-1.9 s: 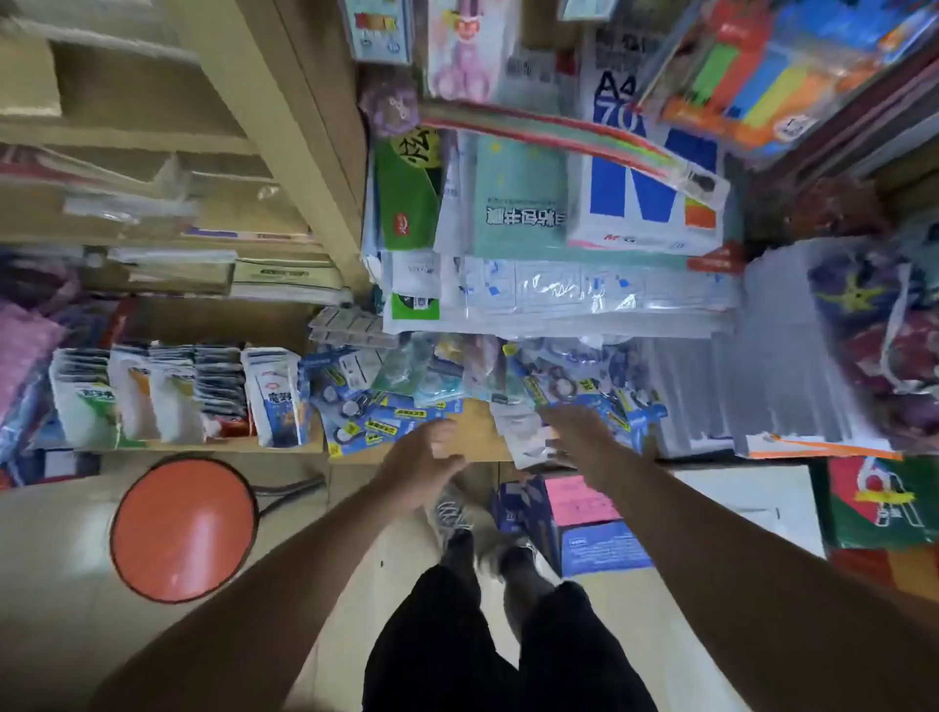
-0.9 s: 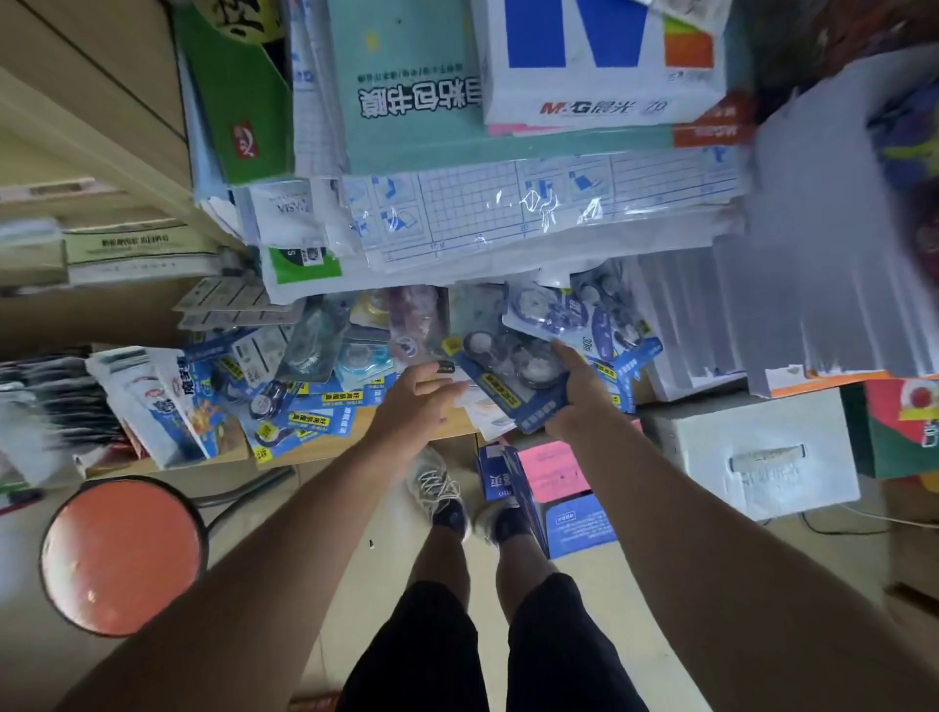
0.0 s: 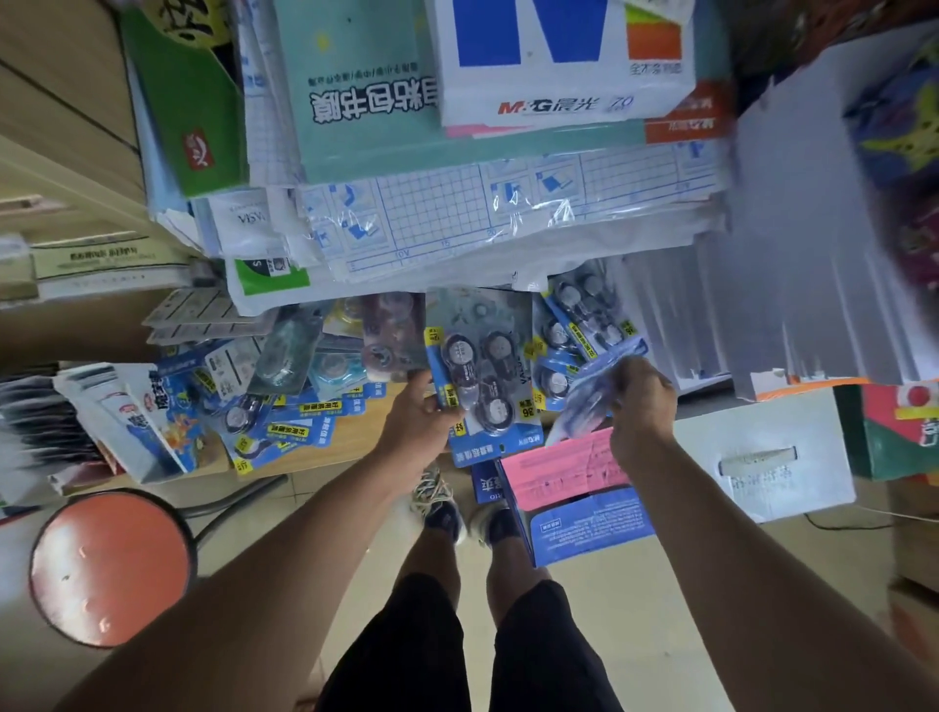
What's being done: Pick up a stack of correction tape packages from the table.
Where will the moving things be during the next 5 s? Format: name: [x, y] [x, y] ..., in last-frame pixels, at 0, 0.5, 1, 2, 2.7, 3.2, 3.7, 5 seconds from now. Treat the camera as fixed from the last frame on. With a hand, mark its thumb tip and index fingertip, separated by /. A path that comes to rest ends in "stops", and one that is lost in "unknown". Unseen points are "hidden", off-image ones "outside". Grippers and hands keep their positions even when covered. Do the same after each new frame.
purple single correction tape pack: [593, 393] [587, 390] [546, 436] [609, 357] [632, 368] [609, 381] [609, 375] [564, 395]
blue correction tape value pack: [484, 385] [500, 384] [506, 384] [564, 347] [605, 367] [567, 368] [579, 371] [330, 470]
left hand: [466, 409]/[462, 378] [459, 373]/[458, 366] [482, 398]/[482, 388] [580, 360]/[532, 361] [614, 322]/[562, 348] [587, 348]/[567, 358] [595, 356]/[555, 359] [443, 245]/[373, 191]
right hand: [617, 381]/[609, 377] [642, 327]/[610, 362] [555, 372]/[551, 405] [618, 301]/[622, 320] [613, 305]/[606, 329] [580, 328]/[572, 337] [584, 318]/[568, 343] [467, 116]/[496, 224]

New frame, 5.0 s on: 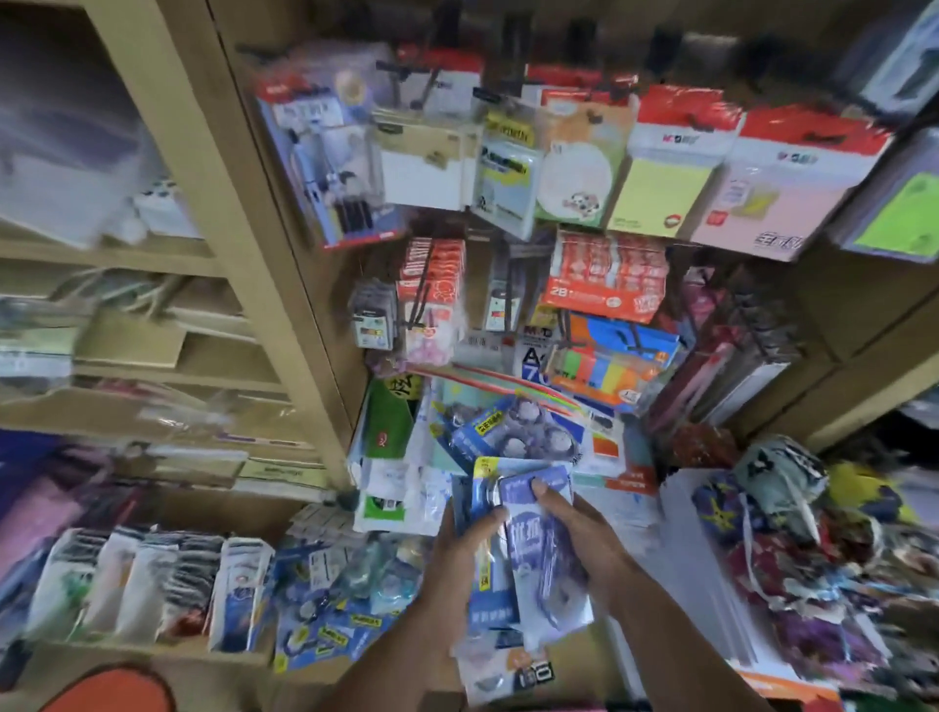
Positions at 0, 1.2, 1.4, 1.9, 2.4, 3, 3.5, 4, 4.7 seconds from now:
purple single correction tape pack: [543, 555] [509, 492] [525, 492] [541, 467] [533, 479] [492, 551] [487, 551] [415, 514] [451, 427]
blue correction tape value pack: [496, 546] [481, 467] [500, 464] [530, 434] [521, 441] [453, 517] [428, 530] [350, 491] [369, 423]
left hand: [519, 510]/[496, 491] [432, 458]/[431, 495] [432, 458]/[429, 494] [440, 474]/[435, 481] [419, 499]/[416, 493] [404, 543]/[410, 522] [366, 475]/[398, 496] [365, 492]/[370, 468] [343, 418]/[361, 376]
right hand: [529, 485]/[529, 509] [534, 452]/[517, 470] [547, 447]/[531, 470] [583, 446]/[547, 448] [575, 456]/[534, 461] [505, 482]/[476, 498] [493, 477]/[468, 489] [425, 411]/[467, 442] [431, 432]/[450, 413]

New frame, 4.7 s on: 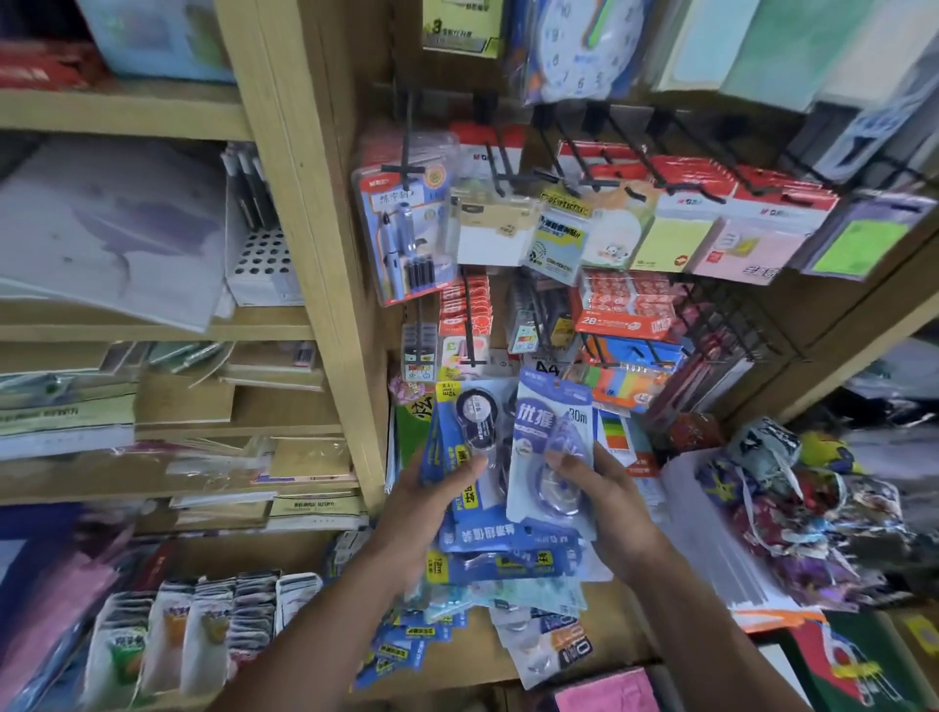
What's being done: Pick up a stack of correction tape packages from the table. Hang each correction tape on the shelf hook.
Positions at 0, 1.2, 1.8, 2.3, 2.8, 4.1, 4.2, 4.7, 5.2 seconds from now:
purple single correction tape pack: [552, 452] [603, 317] outside outside outside outside stops
blue correction tape value pack: [487, 458] [532, 384] [693, 208] outside outside [797, 37] [774, 47] [756, 49] [684, 173]
blue correction tape value pack: hidden [557, 473] [676, 338] [871, 117] [869, 56] [650, 280] [611, 279] [565, 280] [625, 347]
blue correction tape value pack: [506, 562] hidden hidden [814, 193] [808, 143] [573, 353] [541, 364] hidden hidden
left hand: [491, 459]/[461, 418] [497, 351]/[490, 339] unknown
right hand: [545, 459]/[540, 440] [599, 314]/[571, 308] outside outside outside [781, 132]/outside [788, 145]/[698, 6] outside [486, 89]/[498, 92]

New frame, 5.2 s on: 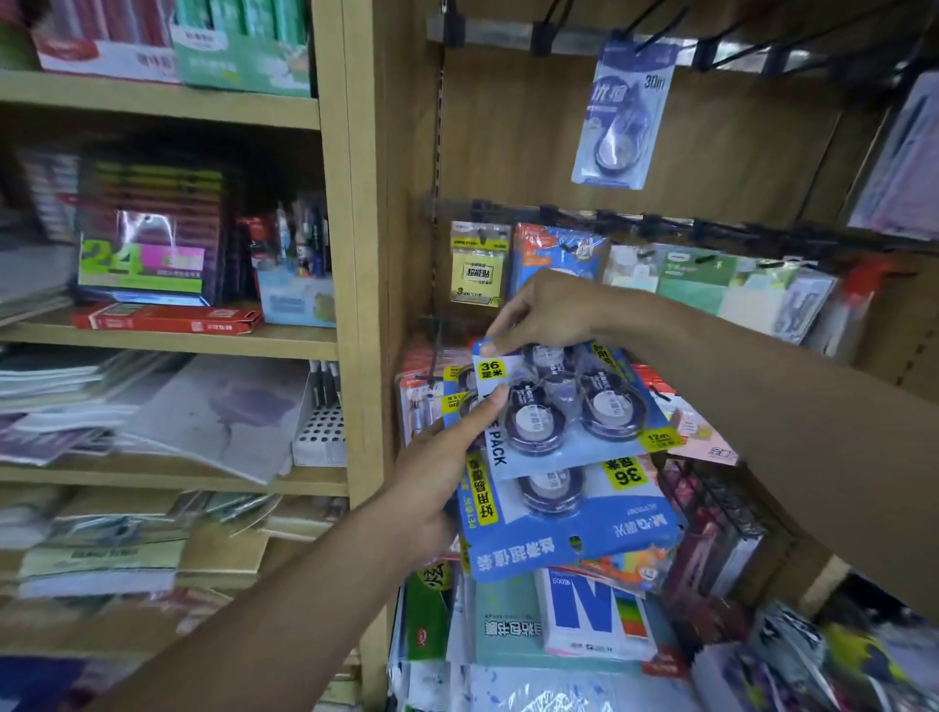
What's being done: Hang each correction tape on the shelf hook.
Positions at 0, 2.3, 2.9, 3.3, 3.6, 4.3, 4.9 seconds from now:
blue correction tape value pack: [569, 407] [533, 107] [550, 82] stops
blue correction tape value pack: [565, 506] [539, 304] [548, 286] [551, 279] [549, 267] [589, 275] [501, 233]
blue correction tape value pack: hidden hidden hidden hidden hidden [519, 338] [500, 332]
blue correction tape value pack: hidden hidden hidden hidden hidden [554, 388] [542, 357]
blue correction tape value pack: hidden [461, 419] [494, 404] [517, 401] [519, 394] [561, 427] [535, 393]
left hand: [517, 396]/[520, 403] [462, 214]/[464, 226] [499, 238]/[487, 236] [517, 234]/[497, 245] [513, 227]/[495, 248] [516, 274]/[522, 294] [500, 272]/[468, 261]
right hand: [477, 347]/[487, 345] [530, 116]/[567, 78] [571, 137]/[551, 158] [571, 318]/[560, 200] [583, 298]/[570, 244] [607, 233]/[591, 195] [591, 208]/[584, 244]

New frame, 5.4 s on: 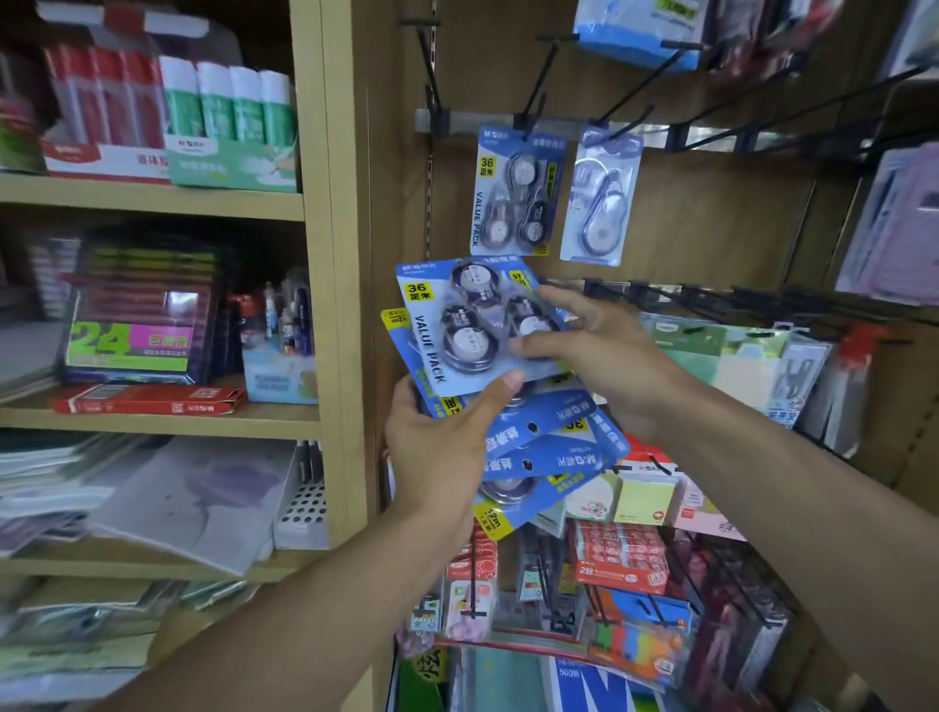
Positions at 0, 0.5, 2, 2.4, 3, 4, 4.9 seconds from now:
blue correction tape value pack: [481, 330] [487, 282] [530, 189] [521, 193] [513, 195] stops
blue correction tape value pack: [521, 418] [479, 372] [420, 294] [428, 306] [439, 331] [549, 487] [548, 496]
blue correction tape value pack: [536, 455] [513, 450] [463, 379] [468, 394] [487, 426] [529, 587] [508, 583]
blue correction tape value pack: [528, 496] [487, 484] [460, 424] [463, 439] [477, 466] [482, 634] [435, 612]
left hand: [516, 379]/[471, 361] [500, 365]/[458, 341] [442, 287]/[415, 285] [446, 302]/[419, 297] [463, 339]/[435, 333] [470, 419]/[494, 438] [424, 414]/[473, 461]
right hand: [505, 348]/[522, 293] [515, 292]/[533, 264] [528, 213]/[569, 178] [534, 234]/[562, 177] [452, 341]/[474, 275] [563, 464]/[517, 458] [576, 492]/[540, 463]

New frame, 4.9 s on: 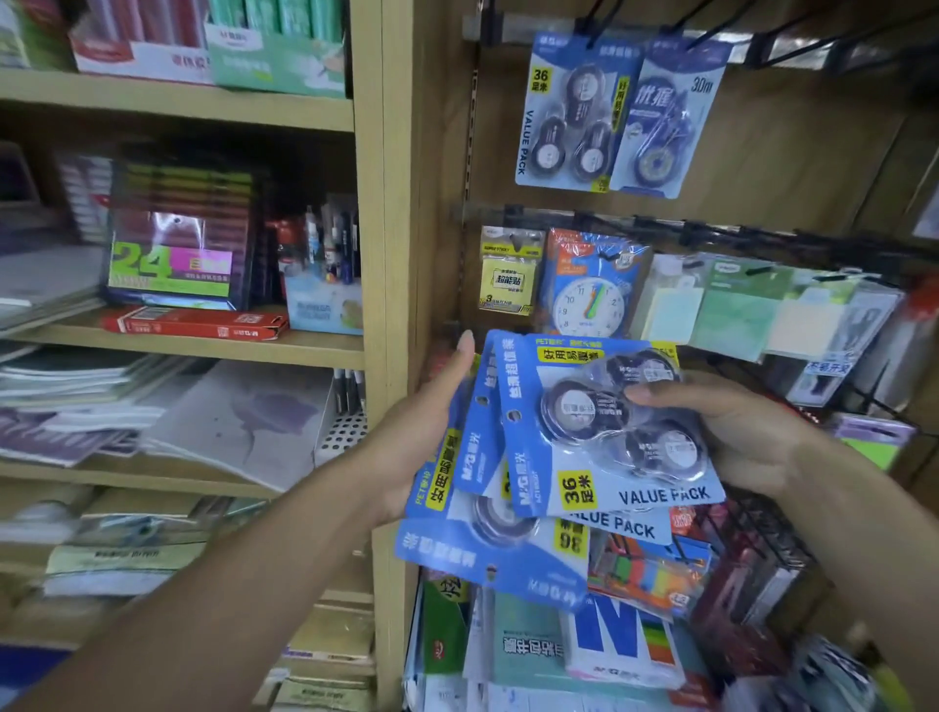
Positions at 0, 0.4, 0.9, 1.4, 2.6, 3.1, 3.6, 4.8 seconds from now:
blue correction tape value pack: [609, 426] [608, 404] [584, 370] [589, 291] [617, 59] [606, 85] [581, 100] [604, 77]
blue correction tape value pack: [565, 506] [568, 437] [499, 375] [495, 257] [532, 223] [507, 206] [516, 224] [554, 252]
blue correction tape value pack: [491, 529] [495, 407] [463, 362] [454, 262] [410, 198] [388, 178] [403, 191] [478, 272]
left hand: [485, 339]/[527, 391] [406, 344]/[498, 371] [561, 400]/[536, 368] [549, 276]/[508, 246] [524, 232]/[474, 188] [498, 219]/[459, 173] [508, 230]/[467, 184] [568, 250]/[543, 235]
right hand: [648, 419]/[595, 396] [638, 379]/[603, 377] [618, 377]/[652, 348] [602, 321]/[658, 227] [609, 89]/[682, 19] [609, 104]/[674, 50] [573, 136]/[617, 74] [573, 264]/[584, 184]

